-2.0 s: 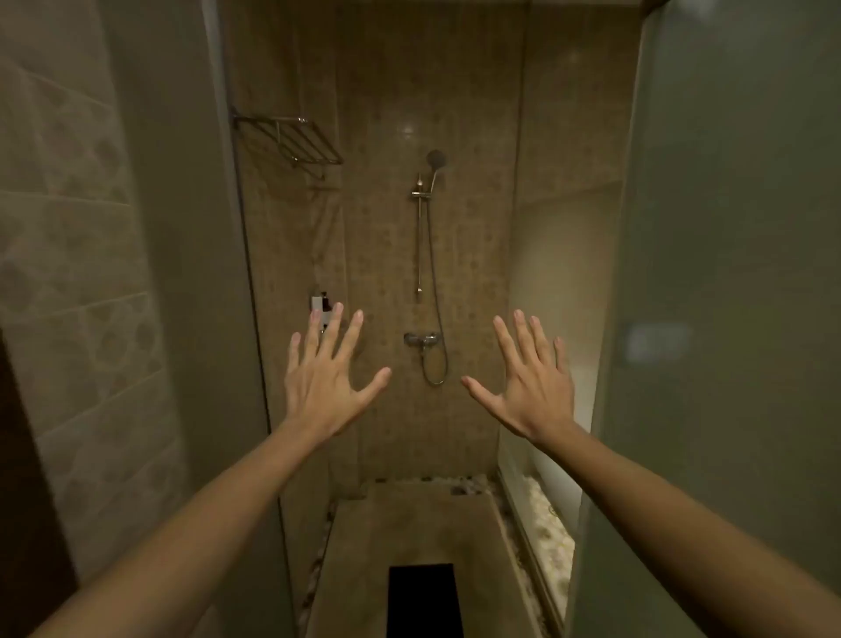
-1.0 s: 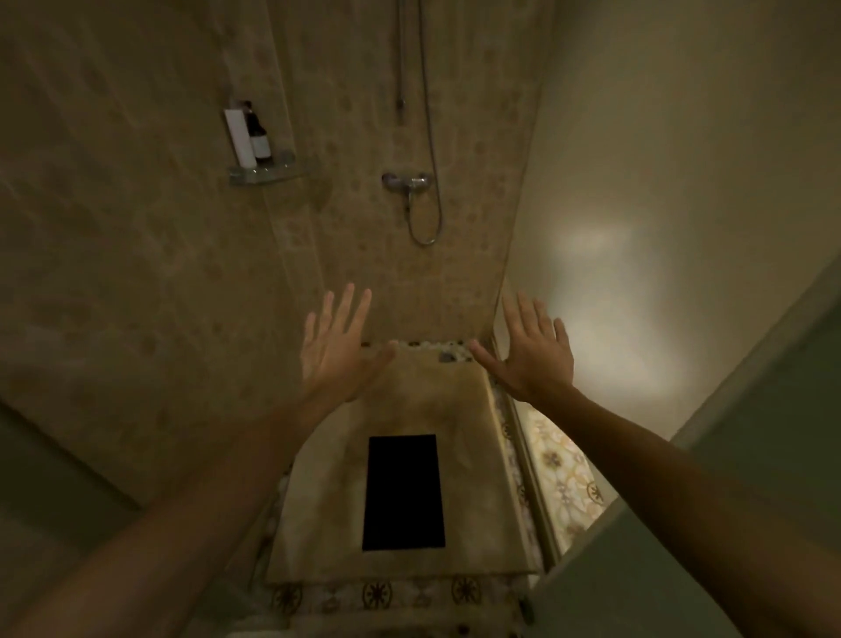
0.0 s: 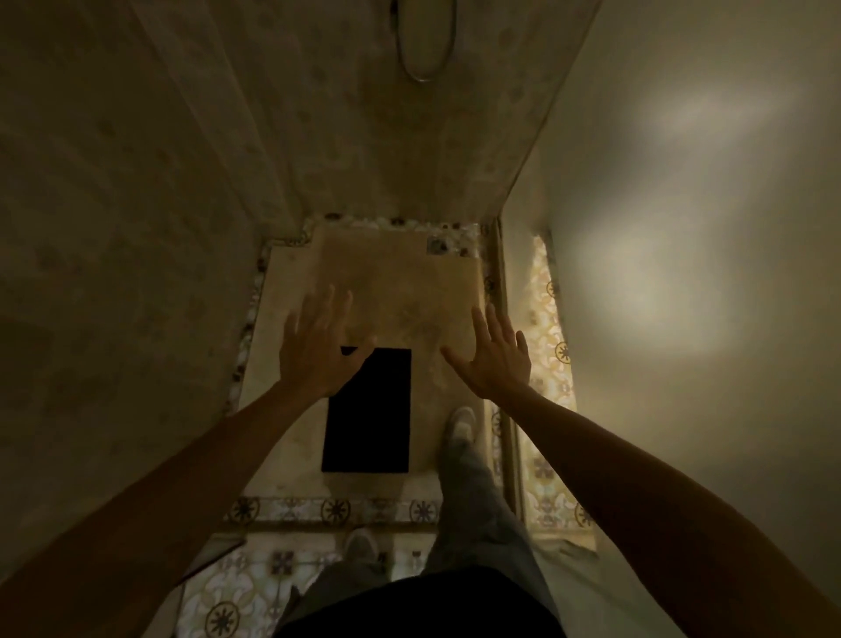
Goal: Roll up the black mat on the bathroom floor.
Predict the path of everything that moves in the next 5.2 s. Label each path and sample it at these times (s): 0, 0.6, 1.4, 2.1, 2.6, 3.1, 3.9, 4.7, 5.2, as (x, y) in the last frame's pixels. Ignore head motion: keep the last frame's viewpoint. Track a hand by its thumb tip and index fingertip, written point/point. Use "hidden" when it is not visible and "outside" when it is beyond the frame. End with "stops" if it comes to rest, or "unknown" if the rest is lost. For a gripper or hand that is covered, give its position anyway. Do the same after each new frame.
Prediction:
left hand: (372, 336)/(344, 292) (380, 235)/(339, 224) (319, 236)/(289, 267) (374, 302)/(376, 338) (381, 344)/(379, 360) (391, 347)/(385, 366) (387, 364)/(387, 383) (387, 371)/(385, 384) (384, 383)/(378, 398)
right hand: (445, 344)/(479, 305) (460, 212)/(468, 179) (331, 185)/(295, 170) (339, 282)/(313, 311) (354, 343)/(357, 367) (348, 345)/(355, 361) (344, 377)/(346, 385) (347, 373)/(351, 387) (355, 379)/(355, 395)

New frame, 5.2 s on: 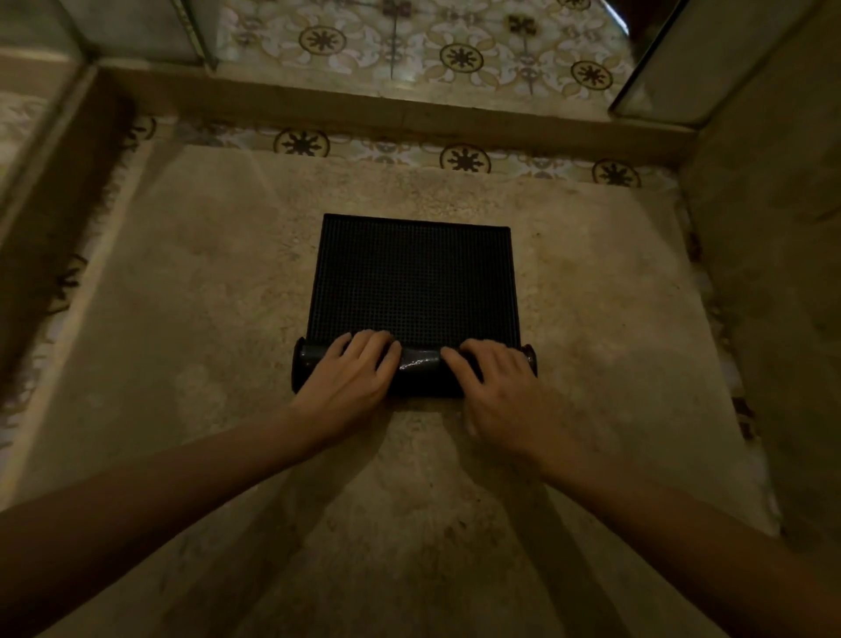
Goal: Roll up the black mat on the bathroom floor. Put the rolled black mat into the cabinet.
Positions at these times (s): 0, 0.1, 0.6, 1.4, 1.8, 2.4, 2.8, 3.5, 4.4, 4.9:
black rubber mat: (415, 309) (414, 308) (415, 287) (418, 259) (419, 246) (420, 228) (418, 222) (419, 207) outside hidden
left hand: (375, 380)/(392, 339) (378, 385)/(391, 334) (377, 359)/(391, 314) (379, 325)/(396, 276) (390, 280)/(402, 238) (398, 249)/(399, 210) (384, 246)/(394, 198) (394, 230)/(393, 185) (348, 158)/(382, 58) unknown
right hand: (464, 394)/(459, 350) (451, 400)/(452, 352) (454, 344)/(442, 301) (469, 322)/(467, 257) (468, 295)/(463, 245) (463, 260)/(456, 202) (459, 251)/(452, 203) (461, 222)/(455, 184) (602, 184)/(552, 81) unknown

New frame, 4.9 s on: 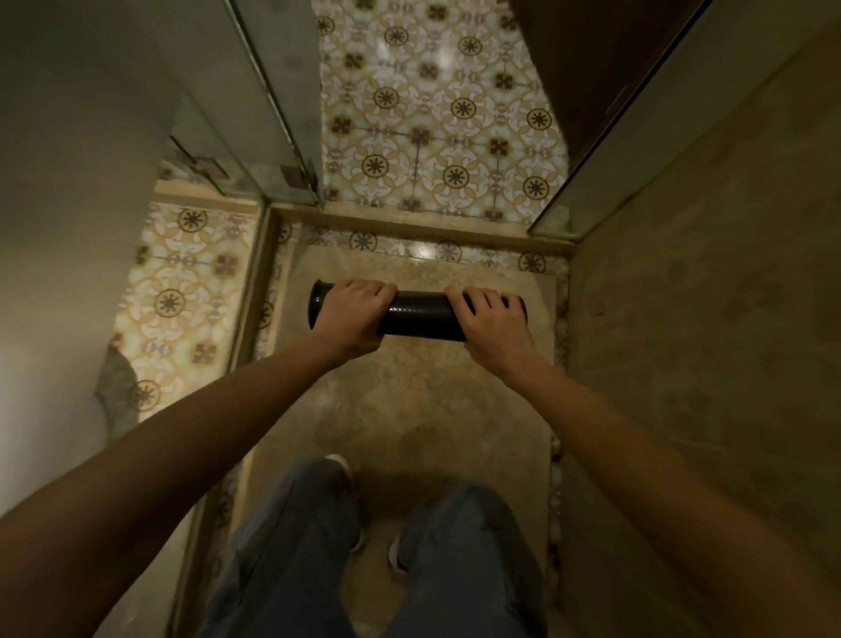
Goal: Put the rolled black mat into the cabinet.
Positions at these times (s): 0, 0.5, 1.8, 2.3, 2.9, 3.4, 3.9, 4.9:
black rubber mat: (418, 313) (428, 266) outside outside outside outside outside outside
left hand: (378, 334)/(387, 301) (379, 297)/(387, 245) outside outside outside outside outside outside
right hand: (477, 343)/(460, 296) (509, 294)/(477, 239) outside outside outside outside outside outside

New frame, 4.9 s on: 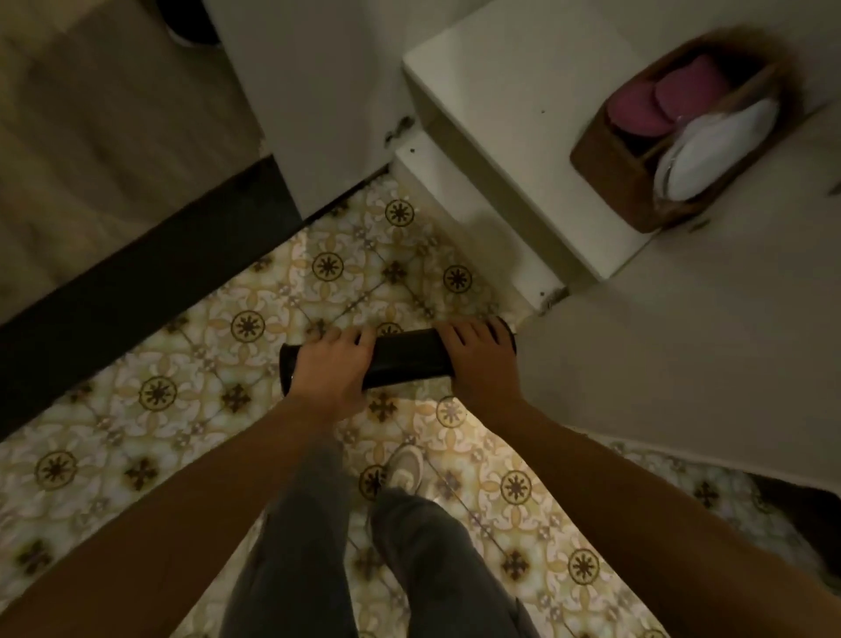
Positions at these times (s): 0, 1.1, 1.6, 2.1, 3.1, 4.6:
black rubber mat: (401, 357) (461, 196) (466, 164) (466, 152) (458, 157) (454, 119)
left hand: (366, 389)/(368, 330) (435, 205)/(448, 179) (448, 180)/(452, 153) (453, 166)/(454, 137) (441, 180)/(444, 150) (439, 144)/(445, 113)
right hand: (463, 369)/(446, 330) (478, 212)/(482, 186) (476, 169)/(486, 146) (485, 147)/(491, 126) (474, 142)/(493, 135) (466, 115)/(467, 93)

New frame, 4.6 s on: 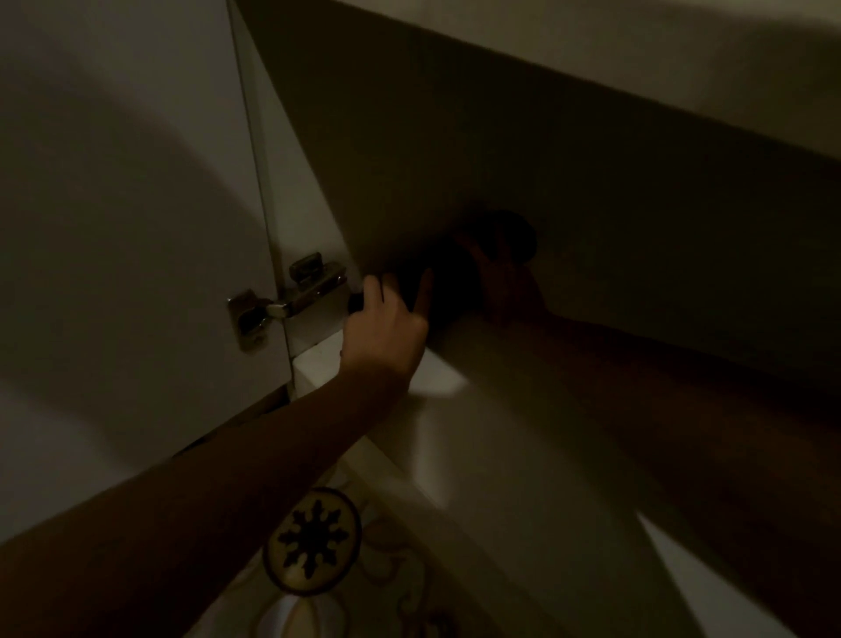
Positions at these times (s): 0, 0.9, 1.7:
left hand: (415, 334)/(423, 259) (411, 349)/(402, 287) (421, 359)/(407, 271)
right hand: (465, 275)/(463, 234) (469, 290)/(456, 243) (471, 308)/(457, 244)

